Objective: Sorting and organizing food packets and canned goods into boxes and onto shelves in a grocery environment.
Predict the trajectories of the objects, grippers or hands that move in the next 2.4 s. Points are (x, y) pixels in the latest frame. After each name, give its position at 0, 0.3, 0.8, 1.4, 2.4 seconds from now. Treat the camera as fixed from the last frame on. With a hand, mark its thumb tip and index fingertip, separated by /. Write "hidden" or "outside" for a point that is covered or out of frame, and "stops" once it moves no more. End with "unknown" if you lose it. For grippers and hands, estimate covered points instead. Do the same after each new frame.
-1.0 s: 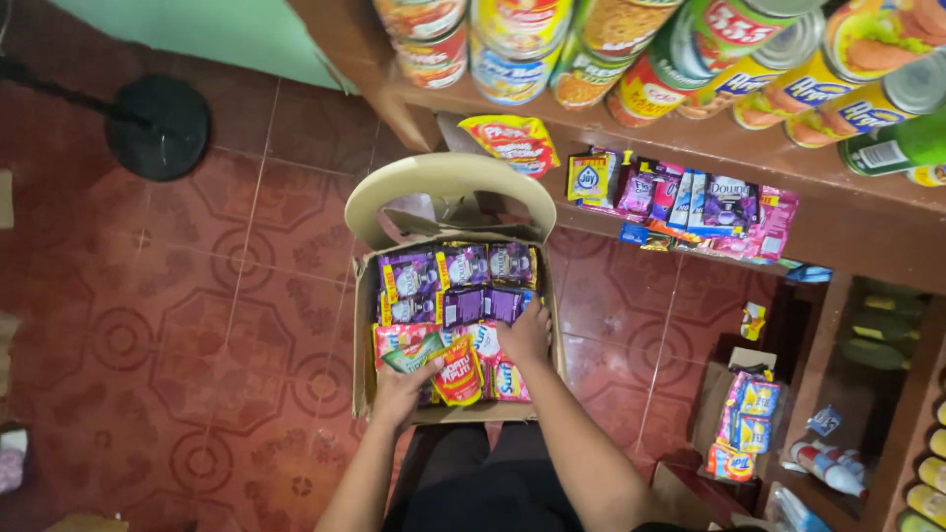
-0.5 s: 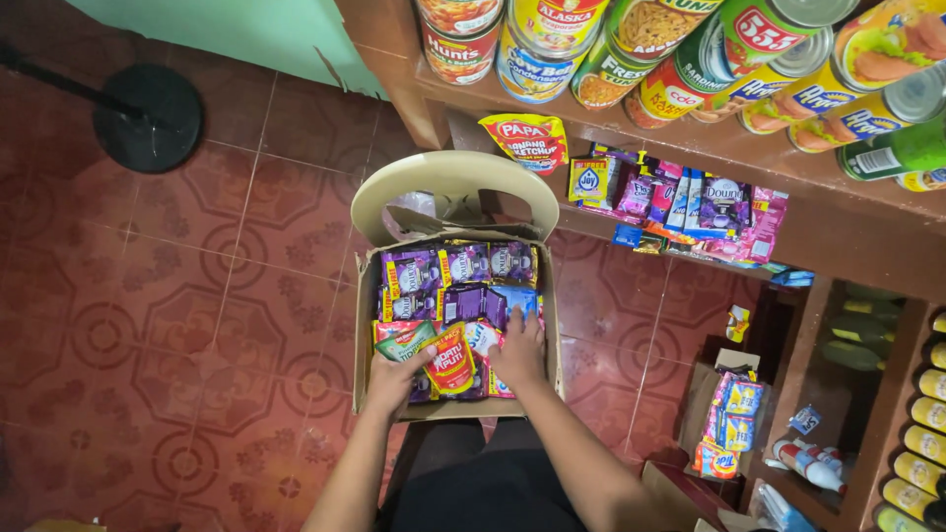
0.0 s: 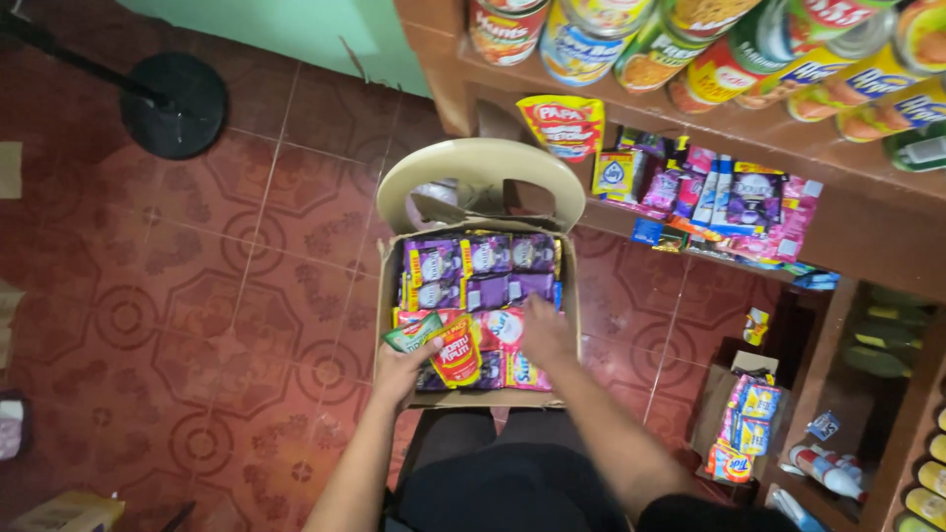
green seasoning packet: (412, 334) (401, 342) (393, 348) (420, 350) (592, 468)
red and yellow Datu Puti packet: (457, 352) (447, 358) (437, 363) (468, 374) (639, 488)
left hand: (438, 342)/(433, 329) (428, 347)/(422, 333) (420, 355)/(416, 341) (446, 366)/(445, 344) (599, 466)/(596, 446)
right hand: (530, 327)/(529, 300) (518, 341)/(522, 313) (532, 357)/(528, 348) (459, 391)/(464, 356) (646, 499)/(642, 475)

